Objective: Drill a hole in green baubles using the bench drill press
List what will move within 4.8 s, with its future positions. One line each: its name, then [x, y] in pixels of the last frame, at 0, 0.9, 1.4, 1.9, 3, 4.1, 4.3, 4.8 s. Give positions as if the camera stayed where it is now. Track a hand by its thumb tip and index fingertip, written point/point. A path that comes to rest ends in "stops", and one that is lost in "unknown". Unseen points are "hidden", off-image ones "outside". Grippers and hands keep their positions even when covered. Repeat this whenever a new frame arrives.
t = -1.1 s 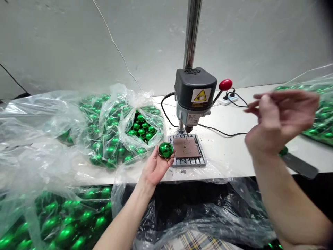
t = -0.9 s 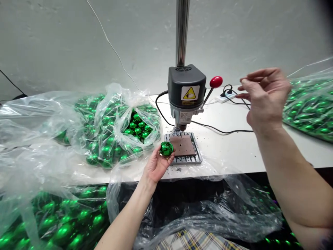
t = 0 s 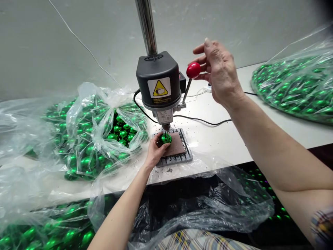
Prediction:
drill press feed lever with red knob: [189, 81] [188, 82] [186, 88] [182, 99] [183, 111] [184, 111] [183, 102] [184, 100]
shiny green bauble: [166, 139] [169, 140] [169, 141] [169, 141] [169, 141] [170, 141] [169, 141] [160, 154]
left hand: [169, 143]/[163, 132] [174, 145]/[167, 136] [174, 146]/[167, 136] [175, 146]/[167, 136] [175, 145]/[167, 136] [175, 145]/[167, 136] [174, 145]/[167, 137] [167, 161]/[160, 151]
right hand: [213, 28]/[196, 56] [189, 37]/[184, 67] [185, 14]/[192, 67] [186, 36]/[199, 77] [191, 100]/[204, 126] [191, 101]/[203, 123] [188, 61]/[199, 84] [189, 56]/[199, 73]

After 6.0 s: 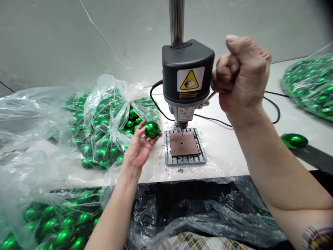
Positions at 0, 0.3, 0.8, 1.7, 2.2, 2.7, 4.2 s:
drill press feed lever with red knob: [214, 93] [214, 93] [216, 93] [216, 101] [215, 109] [214, 113] [214, 93]
shiny green bauble: [152, 129] [170, 141] [177, 138] [184, 140] [184, 140] [184, 139] [172, 204]
left hand: [144, 125]/[145, 120] [165, 136]/[169, 138] [181, 141]/[172, 133] [188, 146]/[180, 134] [188, 146]/[180, 133] [188, 146]/[181, 134] [141, 137]/[141, 134]
right hand: [226, 41]/[236, 71] [225, 38]/[236, 71] [252, 3]/[237, 71] [245, 52]/[239, 96] [222, 108]/[236, 128] [212, 127]/[231, 140] [224, 53]/[238, 63]

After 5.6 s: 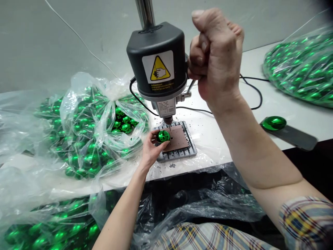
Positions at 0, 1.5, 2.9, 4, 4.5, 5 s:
drill press feed lever with red knob: [194, 82] [193, 99] [192, 82] stops
shiny green bauble: [163, 136] [172, 134] [180, 180] hidden hidden hidden
shiny green bauble: hidden hidden hidden [143, 133] [164, 135] [172, 136]
left hand: [169, 141]/[160, 131] [178, 140]/[170, 127] [183, 179]/[176, 160] [136, 127]/[143, 128] [168, 138]/[157, 133] [176, 140]/[169, 132]
right hand: [194, 16]/[208, 48] [201, 94]/[215, 118] [192, 29]/[207, 49] [194, 24]/[208, 50] [194, 19]/[208, 49] [195, 13]/[210, 49]

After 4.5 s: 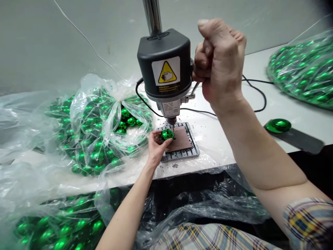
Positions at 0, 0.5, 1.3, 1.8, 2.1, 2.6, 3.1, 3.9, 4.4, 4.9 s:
drill press feed lever with red knob: [198, 84] [198, 83] [198, 97] [198, 103] [198, 98] [194, 85] [194, 84] [197, 84] stops
shiny green bauble: [167, 135] [175, 136] [175, 135] [175, 136] [176, 136] [177, 202] hidden hidden hidden hidden
shiny green bauble: hidden hidden hidden hidden hidden hidden [127, 118] [171, 133] [173, 132] [176, 133]
left hand: [172, 138]/[161, 133] [179, 141]/[172, 132] [180, 140]/[171, 132] [181, 140]/[172, 132] [181, 140]/[172, 132] [138, 133]/[139, 134] [136, 116]/[133, 113] [175, 137]/[165, 131] [176, 136]/[168, 131] [178, 138]/[169, 131]
right hand: [199, 26]/[213, 54] [201, 21]/[214, 54] [204, 76]/[216, 109] [201, 110]/[217, 125] [204, 89]/[215, 114] [199, 35]/[212, 58] [201, 28]/[213, 57] [201, 24]/[213, 55] [202, 20]/[213, 54] [202, 12]/[212, 52]

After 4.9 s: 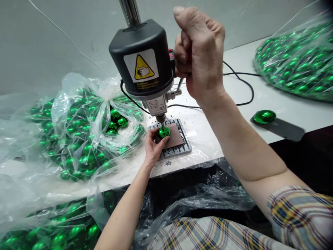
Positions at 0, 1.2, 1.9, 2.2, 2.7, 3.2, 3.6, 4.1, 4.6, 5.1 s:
drill press feed lever with red knob: [182, 80] [181, 99] [178, 81] [175, 82] [176, 81] [177, 80] [180, 80] [181, 78] [182, 79] [181, 90]
shiny green bauble: [164, 132] [164, 134] [165, 169] [156, 199] hidden hidden hidden hidden hidden hidden
shiny green bauble: hidden hidden hidden hidden [121, 122] [131, 132] [148, 138] [159, 132] [166, 133] [165, 133]
left hand: [169, 136]/[160, 130] [173, 138]/[164, 129] [174, 174]/[166, 158] [120, 129]/[124, 125] [126, 126]/[125, 119] [138, 132]/[134, 126] [150, 134]/[151, 133] [164, 134]/[157, 128] [172, 138]/[164, 127] [173, 138]/[164, 127]
right hand: outside/[189, 44] [184, 101]/[203, 117] [172, 21]/[188, 47] [175, 24]/[190, 52] [176, 20]/[190, 51] [175, 18]/[190, 51] outside/[190, 49] outside/[191, 48] outside/[192, 48] [182, 60]/[199, 101]

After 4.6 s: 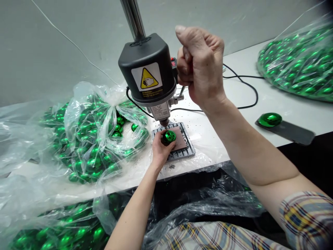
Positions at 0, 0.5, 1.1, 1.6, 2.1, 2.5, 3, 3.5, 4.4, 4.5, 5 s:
drill press feed lever with red knob: [184, 87] [183, 97] [186, 105] [182, 88] [179, 88] [180, 88] [181, 87] [183, 88] [182, 98] [183, 98] [185, 104]
shiny green bauble: [169, 137] [169, 137] [169, 136] [167, 148] [161, 195] hidden hidden hidden hidden hidden hidden
shiny green bauble: hidden hidden hidden hidden hidden [124, 127] [156, 136] [166, 134] [170, 136] stops
left hand: [175, 141]/[167, 131] [176, 141]/[167, 131] [175, 141]/[168, 131] [176, 155]/[168, 145] [138, 133]/[139, 130] [132, 129]/[126, 122] [160, 136]/[152, 131] [171, 137]/[161, 132] [175, 139]/[166, 133] stops
right hand: outside/[192, 60] [183, 72]/[200, 107] [187, 119]/[203, 132] [167, 28]/[190, 62] [176, 36]/[190, 63] [177, 31]/[191, 64] [167, 7]/[192, 61] [170, 9]/[192, 62] [183, 72]/[199, 105] [183, 81]/[201, 108] [187, 113]/[202, 127]

